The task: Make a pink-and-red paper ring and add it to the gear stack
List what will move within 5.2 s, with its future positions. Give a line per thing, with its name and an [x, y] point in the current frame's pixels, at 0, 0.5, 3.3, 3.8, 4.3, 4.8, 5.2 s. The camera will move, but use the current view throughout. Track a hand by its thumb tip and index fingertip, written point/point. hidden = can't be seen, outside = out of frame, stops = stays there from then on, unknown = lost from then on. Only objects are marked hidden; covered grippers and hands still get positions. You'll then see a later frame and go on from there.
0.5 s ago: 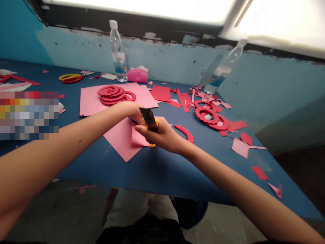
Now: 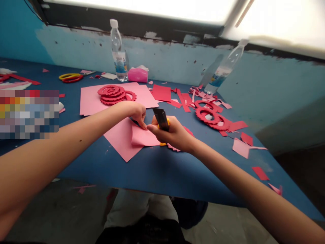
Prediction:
yellow and black utility knife: [162, 125] [167, 120] [133, 125] [138, 125] [161, 126] [178, 128] [214, 121]
right hand: [148, 127]/[159, 133] [152, 123]/[164, 130] [117, 126]/[133, 138] [118, 125]/[132, 137] [143, 127]/[155, 137] [160, 127]/[172, 137] [194, 113]/[207, 116]

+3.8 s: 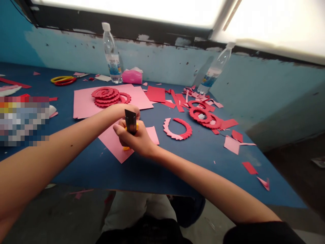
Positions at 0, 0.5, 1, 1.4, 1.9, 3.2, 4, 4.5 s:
creased pink paper sheet: hidden [137, 139] [142, 138] [142, 137] [143, 139] [149, 137] [155, 127] [157, 124]
yellow and black utility knife: [131, 126] [153, 126] [171, 128] [205, 120] [207, 136] [210, 135] stops
right hand: [111, 128]/[126, 139] [136, 128]/[148, 138] [154, 127]/[165, 137] [186, 113]/[199, 116] [194, 124]/[202, 128] [170, 126]/[164, 128] [162, 131]/[160, 125] [164, 123]/[167, 130]

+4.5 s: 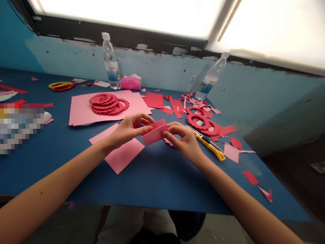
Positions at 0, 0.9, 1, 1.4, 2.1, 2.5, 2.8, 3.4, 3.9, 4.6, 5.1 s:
creased pink paper sheet: [155, 132] [157, 134] [157, 134] [157, 135] [157, 134] [157, 134] [156, 135] [154, 145] [153, 148] stops
left hand: [154, 128]/[153, 124] [155, 133]/[155, 127] [155, 133]/[155, 127] [156, 132]/[157, 127] [155, 130]/[157, 127] [155, 131]/[157, 128] [156, 131]/[156, 128] [152, 138]/[154, 139] [149, 140]/[152, 142] [149, 140]/[152, 140] [149, 140]/[146, 145]
right hand: [162, 132]/[165, 139] [165, 128]/[167, 137] [164, 128]/[169, 130] [165, 129]/[166, 130] [164, 128]/[166, 131] [165, 128]/[166, 131] [165, 128]/[166, 131] [161, 136]/[163, 140] [159, 140]/[161, 142] [159, 139]/[161, 144] [198, 135]/[203, 134]

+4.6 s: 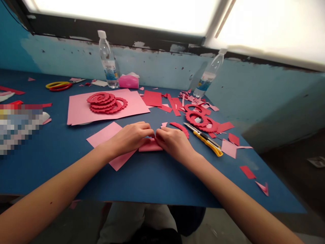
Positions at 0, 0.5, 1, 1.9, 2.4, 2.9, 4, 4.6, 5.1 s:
creased pink paper sheet: [151, 146] [152, 145] [151, 145] [149, 146] [148, 148] [151, 147] [144, 147] stops
yellow and black utility knife: [205, 140] [205, 140] [199, 117] [155, 126] [153, 133] [163, 135] [146, 135] [130, 135] [153, 135]
left hand: [148, 138]/[151, 138] [148, 138]/[144, 143] [148, 139]/[146, 143] [144, 137]/[148, 143] [146, 138]/[146, 144] [147, 139]/[149, 144] [142, 137]/[147, 142] [138, 137]/[141, 137] [145, 138]/[147, 141]
right hand: [157, 137]/[159, 141] [196, 131]/[200, 130] [191, 124]/[197, 119] [154, 132]/[157, 133] [154, 141]/[161, 142] [164, 142]/[164, 142] [148, 140]/[149, 144] [131, 141]/[135, 144] [149, 141]/[153, 144]

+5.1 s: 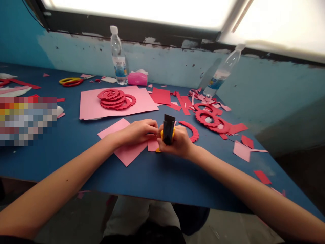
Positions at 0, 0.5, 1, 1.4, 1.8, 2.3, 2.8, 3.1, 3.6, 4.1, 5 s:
creased pink paper sheet: [153, 145] [157, 145] [160, 144] [160, 137] [162, 127] [171, 132] [170, 122] [168, 121] [169, 127] [172, 129] [177, 137]
yellow and black utility knife: [167, 133] [165, 134] [215, 124] [211, 137] [217, 137] stops
left hand: [154, 135]/[155, 139] [157, 136]/[159, 138] [161, 148]/[161, 139] [159, 139]/[158, 138] [162, 119]/[160, 124] [174, 145]/[174, 125] [167, 121]/[168, 119] [168, 124]/[168, 121] [170, 127]/[167, 124] [176, 144]/[171, 137] [176, 149]/[169, 140]
right hand: [160, 139]/[163, 142] [168, 141]/[169, 143] [205, 119]/[211, 121] [202, 128]/[209, 130] [186, 130]/[183, 133] [174, 138]/[180, 142] [178, 133]/[182, 139] [179, 131]/[186, 126] [168, 146]/[176, 139] [169, 147]/[178, 144] [171, 155]/[173, 148]

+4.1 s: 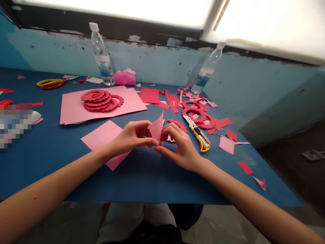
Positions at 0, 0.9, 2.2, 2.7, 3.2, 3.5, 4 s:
creased pink paper sheet: [157, 129] [161, 137] [156, 131] [151, 155] [152, 157] [151, 158] [150, 160]
yellow and black utility knife: [198, 134] [198, 134] [198, 134] [198, 134] [196, 132] [200, 125] [171, 146]
left hand: [161, 144]/[157, 137] [161, 149]/[154, 140] [151, 127]/[152, 121] [133, 150]/[134, 126] [140, 161]/[158, 158] [139, 161]/[158, 160] [138, 165]/[156, 164]
right hand: [154, 147]/[164, 143] [155, 156]/[158, 148] [171, 132]/[168, 137] [174, 153]/[182, 157] [191, 131]/[198, 128] [199, 130]/[201, 126] [177, 153]/[175, 155]

